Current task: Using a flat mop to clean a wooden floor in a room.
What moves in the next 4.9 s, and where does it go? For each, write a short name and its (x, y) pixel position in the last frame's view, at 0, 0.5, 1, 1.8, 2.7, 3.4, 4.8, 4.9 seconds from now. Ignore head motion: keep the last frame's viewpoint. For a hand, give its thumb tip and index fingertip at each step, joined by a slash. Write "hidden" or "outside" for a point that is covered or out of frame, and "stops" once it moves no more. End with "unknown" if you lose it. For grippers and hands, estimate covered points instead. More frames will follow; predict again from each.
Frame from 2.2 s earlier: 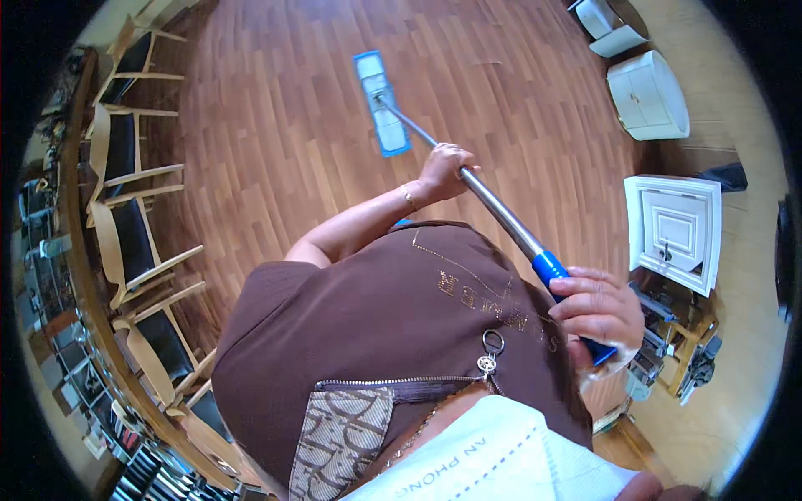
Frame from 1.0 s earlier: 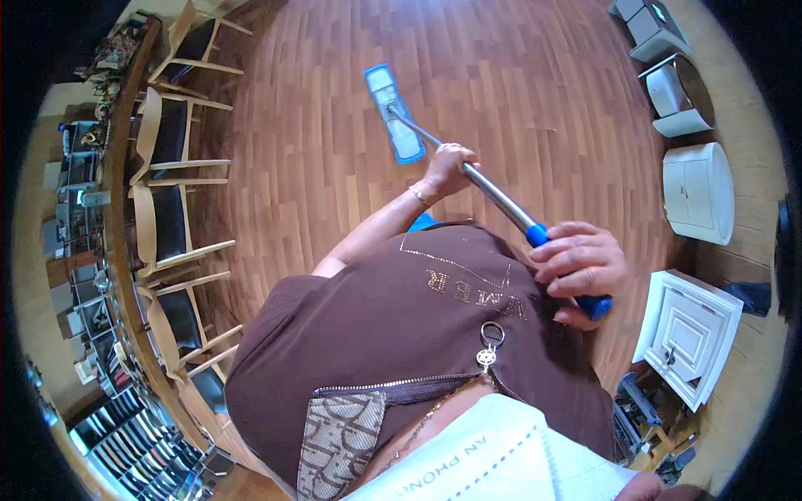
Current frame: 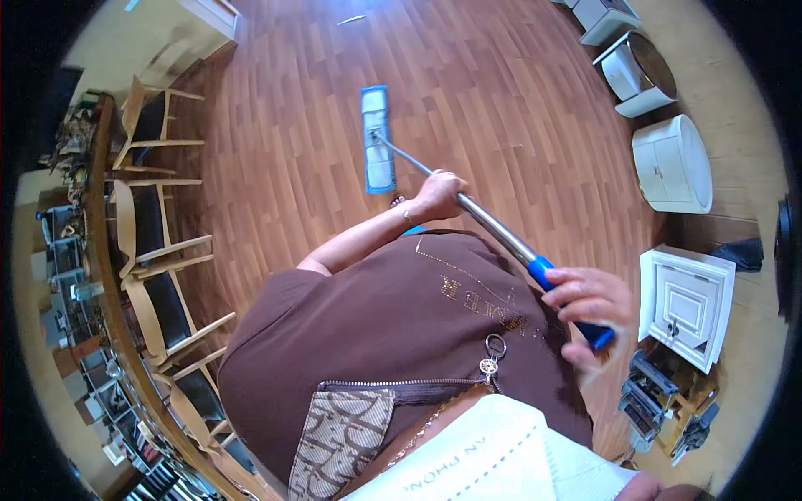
blue flat mop with metal handle: (430, 173) (471, 154) (388, 96) (324, 87) (466, 30) outside outside outside
left hand: (466, 204)/(456, 201) (509, 214)/(502, 205) (434, 131)/(428, 129) (381, 109)/(373, 117) (499, 99)/(500, 99) (425, 39)/(418, 37) (354, 15)/outside outside
right hand: (560, 353)/(568, 315) (564, 367)/(570, 344) (470, 193)/(464, 175) (457, 61)/(443, 56) (582, 81)/(576, 69) outside outside outside

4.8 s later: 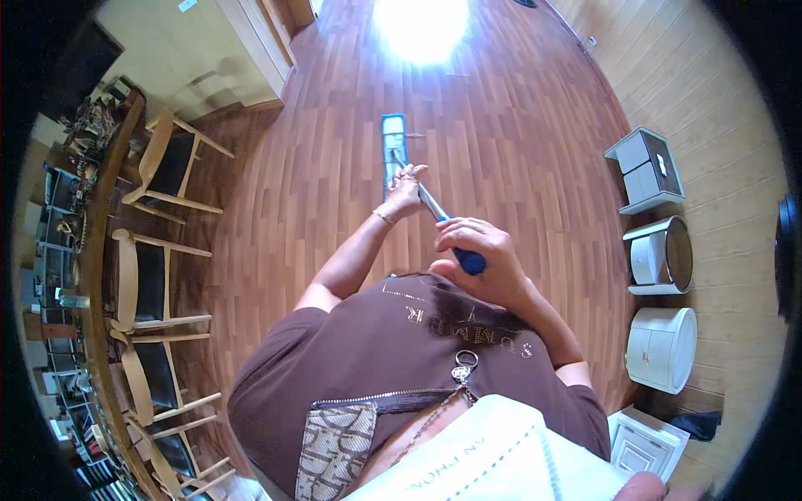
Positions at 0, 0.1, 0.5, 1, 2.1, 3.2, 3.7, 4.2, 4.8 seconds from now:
blue flat mop with metal handle: (422, 192) (417, 178) (364, 155) (389, 148) (451, 91) (398, 49) (430, 35) (436, 29) (421, 14)
left hand: (432, 207)/(423, 171) (431, 203)/(423, 162) (368, 238)/(340, 189) (333, 228)/(324, 220) (451, 75)/(436, 71) (438, 43)/(425, 37) (409, 16)/(410, 10) outside outside
right hand: (430, 272)/(447, 251) (407, 254)/(426, 233) (333, 211)/(334, 199) (366, 188)/(365, 186) (429, 124)/(436, 127) (373, 101)/(375, 100) (419, 65)/(427, 67) (429, 59)/(438, 66) (410, 44)/(413, 44)

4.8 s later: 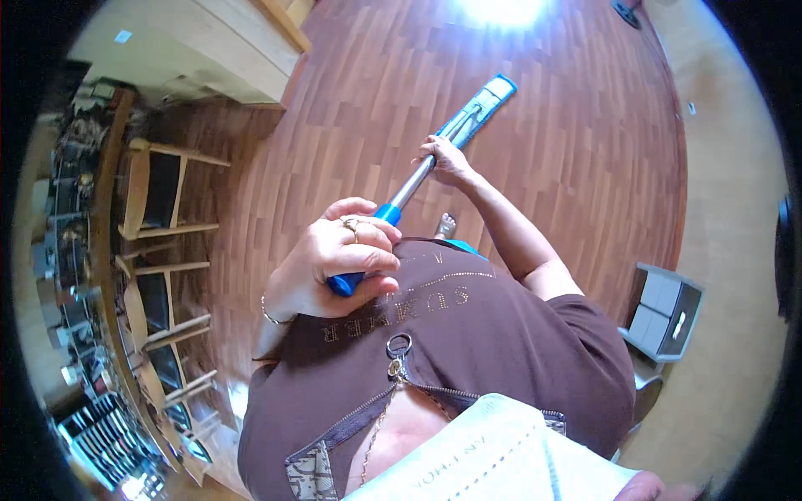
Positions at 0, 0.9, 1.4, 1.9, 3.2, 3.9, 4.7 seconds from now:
blue flat mop with metal handle: (427, 164) (373, 150) (461, 89) (503, 72) (468, 73) (485, 37) (506, 71)
left hand: (393, 290)/(393, 276) (437, 326)/(418, 301) (450, 179)/(453, 145) (422, 56)/(430, 43) (512, 136)/(504, 115) (573, 118)/(551, 100) (451, 112)/(452, 96)
right hand: (414, 164)/(420, 161) (361, 194)/(360, 191) (436, 100)/(440, 102) (489, 96)/(499, 101) (445, 92)/(438, 86) (437, 85)/(437, 83) (482, 71)/(490, 77)

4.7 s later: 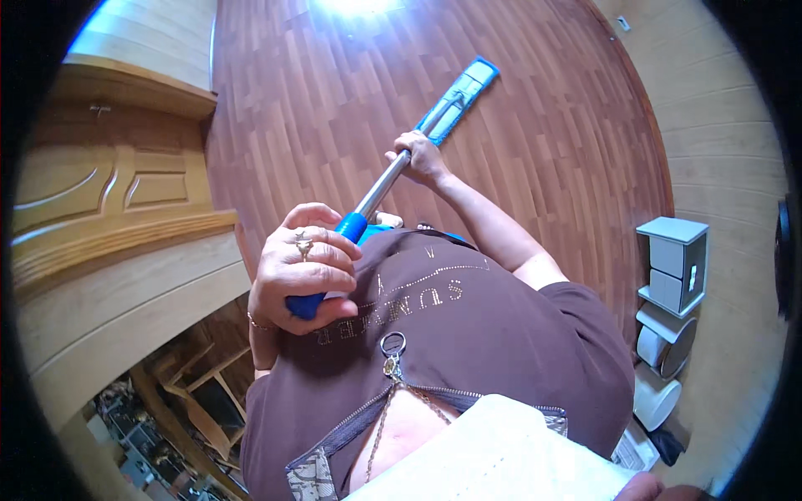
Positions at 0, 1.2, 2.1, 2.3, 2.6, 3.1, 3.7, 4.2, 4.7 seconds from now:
blue flat mop with metal handle: (405, 157) (303, 139) (283, 116) (306, 72) (374, 23) (469, 17) outside (381, 40) (368, 45)
left hand: (362, 308)/(349, 289) (248, 267)/(231, 259) (318, 130)/(283, 130) (331, 69)/(304, 70) (369, 20)/(353, 17) outside outside outside outside
right hand: (388, 157)/(400, 156) (327, 162)/(335, 155) (310, 154)/(303, 153) (322, 115)/(318, 112) (363, 67)/(370, 65) (446, 63)/(459, 66) (387, 18)/(400, 21) (381, 48)/(380, 47) (378, 67)/(375, 67)

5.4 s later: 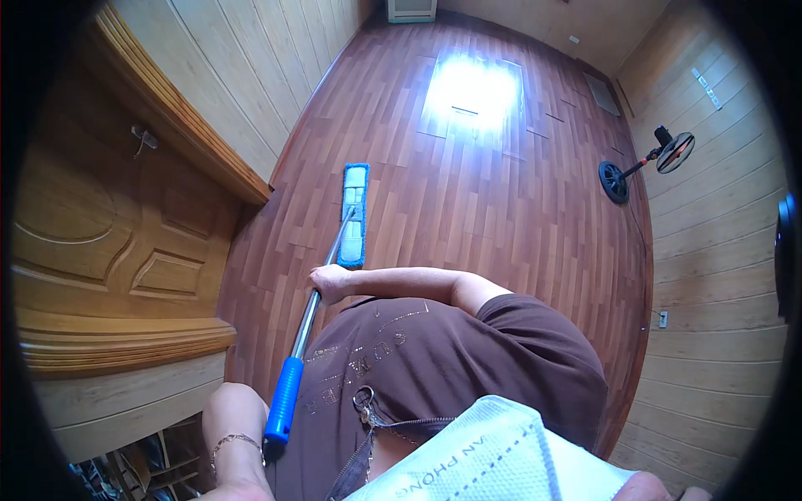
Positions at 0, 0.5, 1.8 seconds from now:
blue flat mop with metal handle: (330, 263) (299, 260) (249, 221)
left hand: outside outside/(204, 493) (124, 269)/(131, 252)
right hand: (318, 303)/(317, 299) (303, 299)/(296, 296) (298, 237)/(306, 239)

